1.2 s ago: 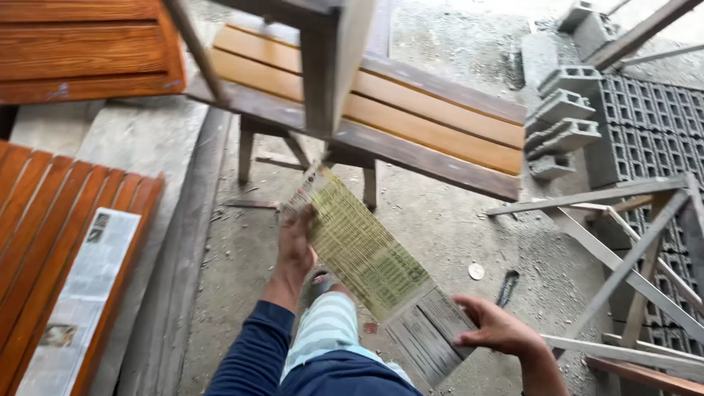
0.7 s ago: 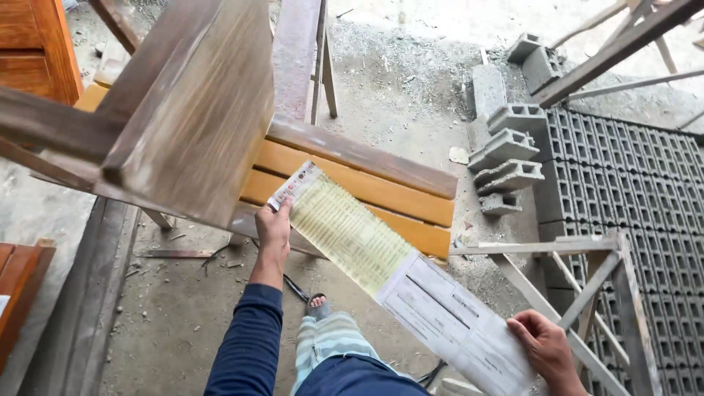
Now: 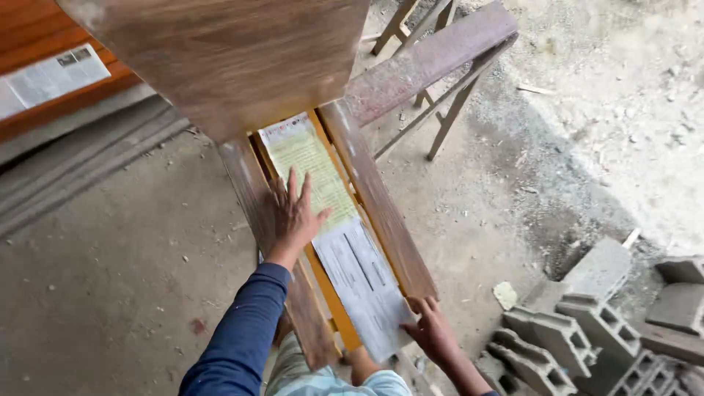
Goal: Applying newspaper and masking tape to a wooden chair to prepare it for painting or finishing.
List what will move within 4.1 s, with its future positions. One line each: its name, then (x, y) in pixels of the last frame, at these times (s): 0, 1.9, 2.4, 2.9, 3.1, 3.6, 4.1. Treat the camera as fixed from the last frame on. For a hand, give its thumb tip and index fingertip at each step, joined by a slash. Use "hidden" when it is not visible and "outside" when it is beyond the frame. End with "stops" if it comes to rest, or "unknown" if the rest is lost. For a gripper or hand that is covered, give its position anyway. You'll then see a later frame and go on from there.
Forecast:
folded newspaper strip: (336, 233) (361, 213) (361, 213) (361, 213) (361, 213) (353, 210) (361, 188)
masking tape roll: hidden outside outside outside (422, 389) (418, 360) (413, 329)
left hand: (332, 209)/(307, 169) (456, 310)/(453, 336) outside unknown

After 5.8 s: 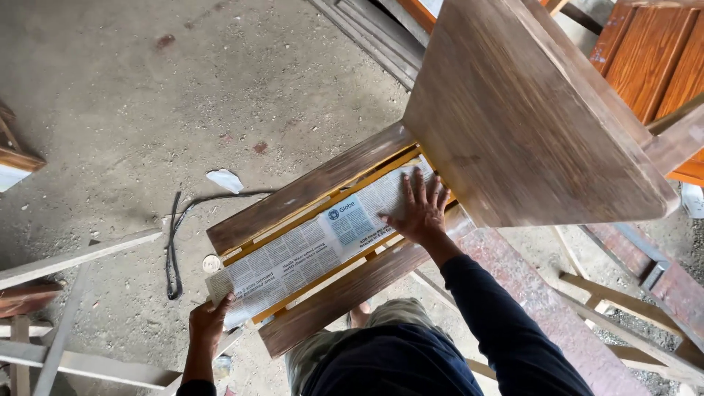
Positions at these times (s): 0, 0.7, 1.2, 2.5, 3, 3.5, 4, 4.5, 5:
folded newspaper strip: (330, 236) (330, 247) (335, 251) (335, 241) (326, 214) stops
masking tape roll: (219, 289) (157, 312) (407, 300) (513, 268) (473, 192) (477, 169) (479, 157) hidden hidden
left hand: (233, 295)/(230, 303) (182, 311)/(178, 301) (387, 286)/(392, 250) (448, 201)/(426, 166) (447, 211)/(440, 208) (434, 184)/(434, 186) (404, 139)/(407, 141) (405, 136)/(405, 134) (406, 134)/(404, 134)
right hand: (379, 220)/(407, 175) (381, 238)/(411, 196) (419, 312)/(412, 282) (496, 293)/(497, 285) (457, 243)/(456, 230) (459, 227)/(465, 202) (455, 220)/(456, 189) (455, 211)/(453, 190) (456, 210)/(452, 190)

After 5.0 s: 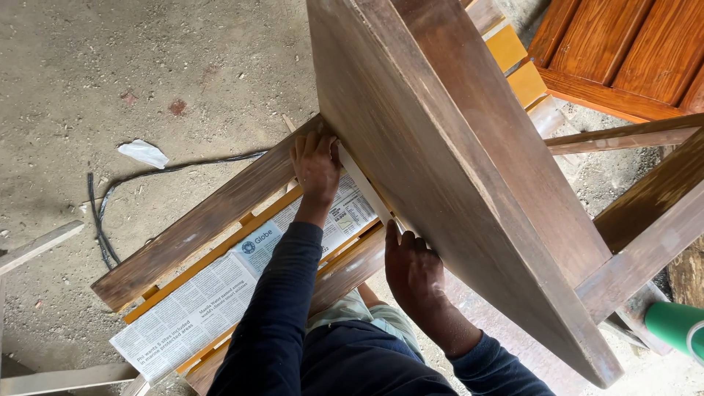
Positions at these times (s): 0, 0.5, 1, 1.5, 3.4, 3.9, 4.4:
folded newspaper strip: (242, 275) (242, 275) (242, 275) (242, 275) (256, 263) (267, 260) (270, 258)
left hand: (336, 141)/(334, 139) (331, 139)/(333, 141) (329, 136)/(329, 136) (333, 136)/(322, 138) (360, 212)/(349, 194) (370, 210)/(350, 185) (377, 210)/(349, 183)
right hand: (399, 250)/(395, 221) (397, 248)/(395, 220) (395, 247)/(392, 216) (395, 245)/(396, 215) (402, 270)/(403, 237) unknown

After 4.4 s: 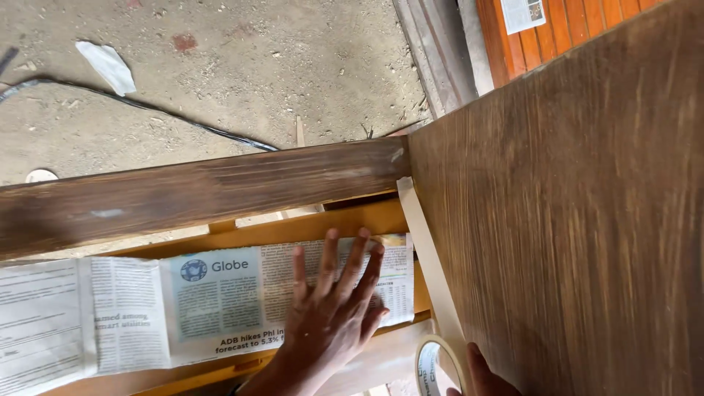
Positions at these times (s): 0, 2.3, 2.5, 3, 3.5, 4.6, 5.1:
folded newspaper strip: (181, 308) (219, 313) (219, 310) (218, 308) (221, 297) (224, 291) (223, 289)
left hand: (392, 310)/(379, 250) (400, 292)/(403, 233) (399, 289)/(400, 232) (394, 260)/(407, 214) (397, 231)/(417, 186) (405, 228)/(427, 187) (405, 228)/(428, 189)

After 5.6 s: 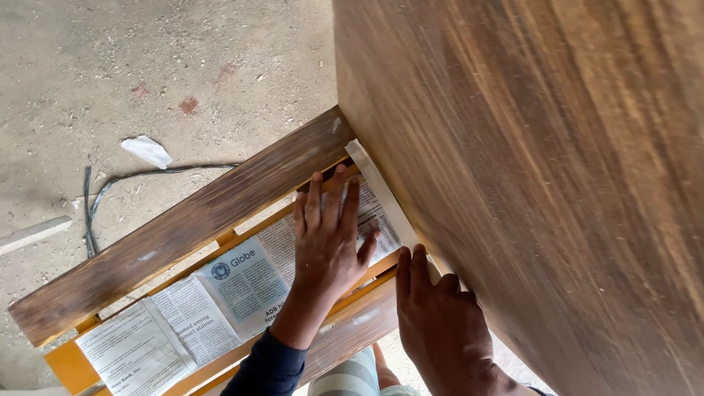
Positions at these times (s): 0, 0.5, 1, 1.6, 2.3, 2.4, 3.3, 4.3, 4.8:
folded newspaper strip: (222, 298) (215, 296) (219, 296) (215, 299) (208, 287) stops
left hand: (380, 226)/(348, 177) (376, 232)/(347, 183) (364, 210)/(361, 168) (386, 210)/(366, 163) (389, 211)/(358, 162) (390, 212)/(358, 162) (376, 199)/(364, 164) (378, 216)/(376, 186) (378, 222)/(377, 189)
right hand: (417, 298)/(410, 244) (414, 311)/(407, 245) (411, 292)/(407, 242) (410, 306)/(409, 242) (419, 291)/(405, 235) (413, 283)/(403, 239) (410, 299)/(398, 245) (418, 289)/(405, 234) (404, 267)/(406, 223)

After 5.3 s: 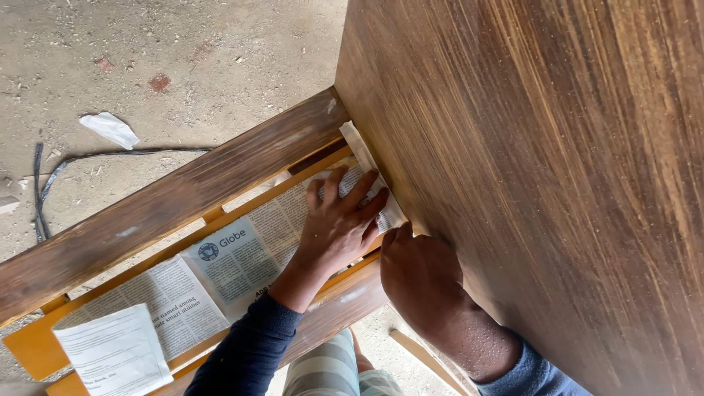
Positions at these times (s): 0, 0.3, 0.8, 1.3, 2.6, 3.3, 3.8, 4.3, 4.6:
masking tape roll: hidden hidden (401, 269) (422, 254) hidden hidden (404, 252) hidden hidden
left hand: (380, 221)/(379, 191) (378, 221)/(381, 192) (380, 222)/(385, 203) (374, 215)/(386, 196) (383, 228)/(393, 207) (385, 237)/(396, 210) (402, 210)/(391, 199) (403, 203)/(400, 189) (408, 199)/(412, 170)
right hand: (408, 267)/(406, 225) (400, 261)/(404, 226) (402, 288)/(418, 245) (413, 284)/(406, 233) (411, 285)/(408, 226) (405, 280)/(409, 242) (387, 257)/(417, 227) (398, 209)/(415, 208) (380, 216)/(395, 209)

